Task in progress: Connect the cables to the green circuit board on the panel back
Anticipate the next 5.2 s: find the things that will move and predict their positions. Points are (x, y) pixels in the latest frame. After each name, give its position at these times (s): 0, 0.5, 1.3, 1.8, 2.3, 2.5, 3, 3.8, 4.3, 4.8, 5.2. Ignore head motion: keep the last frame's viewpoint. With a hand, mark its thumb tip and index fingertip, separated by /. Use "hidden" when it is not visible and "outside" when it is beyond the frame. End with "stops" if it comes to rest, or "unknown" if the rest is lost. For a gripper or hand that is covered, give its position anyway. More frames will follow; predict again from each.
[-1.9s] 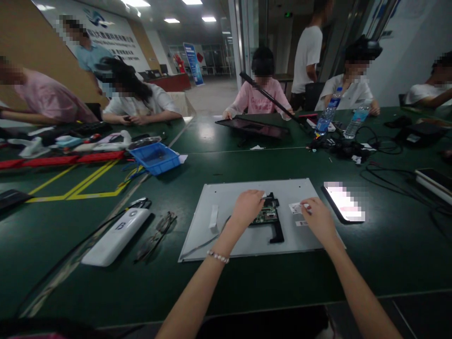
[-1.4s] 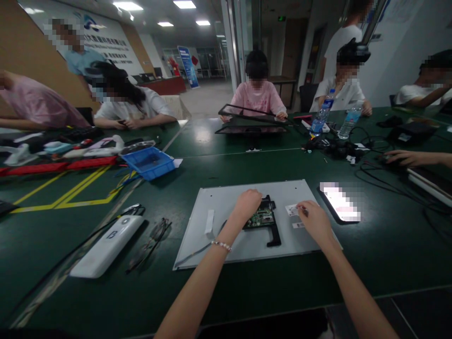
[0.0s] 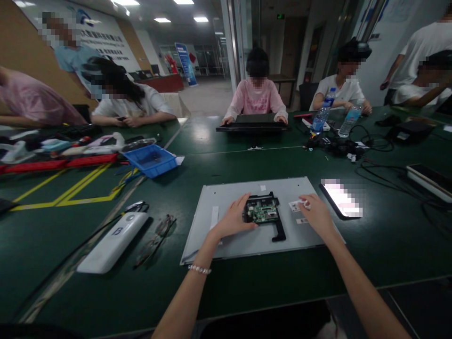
small white tape square: (263, 187) (262, 188) (250, 194) stops
short white tape piece: (298, 204) hidden hidden hidden hidden hidden hidden (298, 203) (298, 202) (282, 212) (281, 213)
left hand: (255, 226)/(250, 194) (254, 226)/(247, 192) (254, 226)/(246, 192) (255, 228)/(246, 192) (255, 227)/(247, 194) (255, 228)/(248, 195) (255, 228)/(249, 194) (255, 213)/(251, 191) (269, 223)/(272, 201) (277, 225)/(281, 209) (277, 228)/(283, 215)
right hand: (301, 204)/(298, 198) (266, 192)/(265, 192) (255, 196)/(257, 198) (255, 197)/(254, 199) (256, 198)/(254, 199) (256, 196)/(253, 198) (280, 194)/(274, 191) (303, 208)/(299, 203) (302, 209)/(297, 202) (288, 210)/(284, 208) (284, 212)/(281, 212)

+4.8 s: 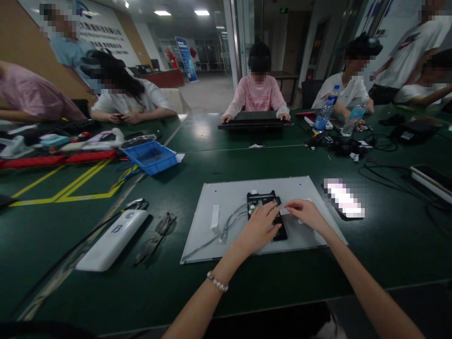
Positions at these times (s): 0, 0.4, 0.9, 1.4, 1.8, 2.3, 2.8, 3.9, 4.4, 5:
long white tape strip: (215, 216) (215, 216) (215, 216) (216, 215) (216, 214) (220, 213) (232, 222) (234, 226) stops
left hand: (279, 225)/(283, 208) (279, 227)/(285, 214) (280, 226)/(284, 215) (231, 203)/(234, 194) (215, 213)/(219, 203) (213, 203)/(214, 202) (225, 215)/(225, 209) (232, 229)/(234, 223) (235, 228)/(230, 212) (240, 232)/(240, 221)
right hand: (290, 209)/(285, 208) (286, 211)/(283, 211) (286, 214)/(282, 211) (291, 213)/(285, 212) (292, 214)/(287, 214) (294, 211)/(288, 210) (273, 221)/(262, 213) (239, 248)/(235, 237) (241, 270)/(239, 241) (290, 216)/(285, 207)

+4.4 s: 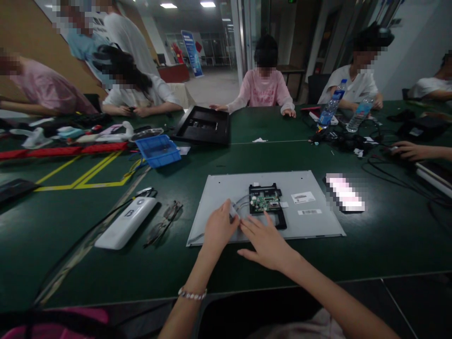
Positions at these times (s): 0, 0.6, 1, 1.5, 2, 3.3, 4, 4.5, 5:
long white tape strip: (235, 213) (236, 214) (233, 208) (222, 203) hidden (218, 202) stops
small white tape square: (255, 185) (255, 185) (255, 185) (255, 185) (255, 185) (255, 185) (255, 185) (255, 185) (281, 181)
short white tape piece: (285, 204) (286, 203) (288, 202) (304, 196) (301, 197) (302, 194) (299, 197) (299, 197) hidden
left hand: (236, 215)/(231, 201) (241, 219)/(240, 209) (240, 221)/(242, 216) (223, 213)/(228, 210) (239, 200)/(240, 197) (286, 181)/(282, 181) (256, 208)/(254, 182) (258, 210)/(254, 180) (259, 212)/(254, 179)
right hand: (240, 252)/(239, 226) (289, 206)/(285, 198) (293, 201)/(291, 202) (312, 197)/(308, 194) (308, 197)/(303, 194) (309, 195)/(303, 193) (306, 199)/(302, 195) (302, 198)/(301, 194) (286, 185)/(283, 185)

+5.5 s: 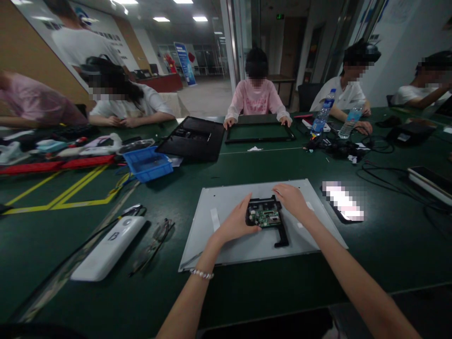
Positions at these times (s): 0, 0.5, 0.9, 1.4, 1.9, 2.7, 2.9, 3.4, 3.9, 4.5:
small white tape square: (274, 192) (280, 193) (285, 193) (290, 194) (291, 194) (290, 193) (284, 194) (269, 195) (255, 197) (255, 197)
left hand: (259, 230)/(252, 194) (259, 230)/(253, 194) (259, 230)/(253, 195) (228, 204)/(219, 191) (211, 214)/(216, 208) (260, 223)/(254, 195) (260, 230)/(254, 197) stops
right hand: (275, 192)/(273, 192) (260, 199)/(258, 202) (290, 193)/(287, 194) (297, 199)/(292, 195) (298, 200)/(293, 196) (296, 196)/(293, 198) (293, 194)/(290, 195) (260, 199)/(259, 201) stops

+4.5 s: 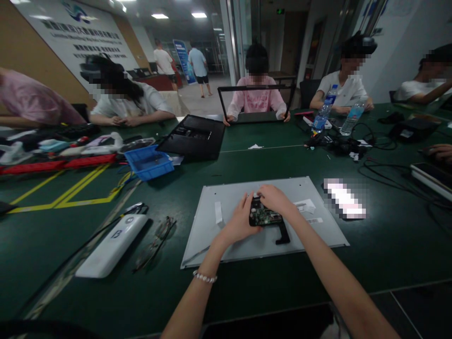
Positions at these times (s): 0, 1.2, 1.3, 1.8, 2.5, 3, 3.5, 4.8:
long white tape strip: (218, 213) (218, 213) (218, 213) (218, 213) (218, 213) (218, 213) (220, 211) (234, 227)
short white tape piece: hidden (299, 206) (294, 205) (284, 214) (283, 213) (285, 214) (286, 215) hidden
left hand: (259, 229)/(252, 193) (276, 229)/(282, 213) (275, 229)/(282, 213) (274, 229)/(285, 215) (273, 228)/(284, 216) (257, 212)/(263, 198) (219, 211)/(221, 200) (228, 213)/(230, 214)
right hand: (263, 196)/(258, 197) (304, 210)/(300, 208) (298, 210)/(292, 209) (288, 213)/(285, 214) (288, 214)/(284, 214) (292, 212)/(287, 211) (292, 212)/(287, 211) (285, 211)/(277, 207)

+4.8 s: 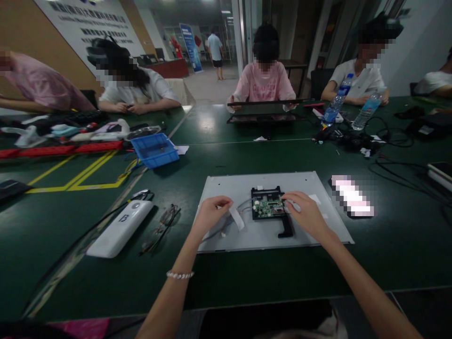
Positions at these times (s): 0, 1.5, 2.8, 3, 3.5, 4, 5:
long white tape strip: (237, 218) (236, 219) (240, 221) (238, 220) (233, 213) (224, 206) (223, 207)
short white tape piece: hidden (288, 209) (289, 206) (289, 206) (288, 207) (302, 201) (299, 199)
left hand: (231, 204)/(233, 205) (232, 213)/(236, 212) (238, 225)/(238, 214) (239, 226)/(237, 211) (237, 228)/(245, 224) (224, 221)/(231, 217) (265, 218)/(256, 184)
right hand: (289, 204)/(281, 200) (230, 283)/(234, 236) (296, 206)/(290, 202) (293, 206)/(287, 203) (292, 213)/(286, 206) (305, 200)/(303, 199) (302, 203)/(295, 198)

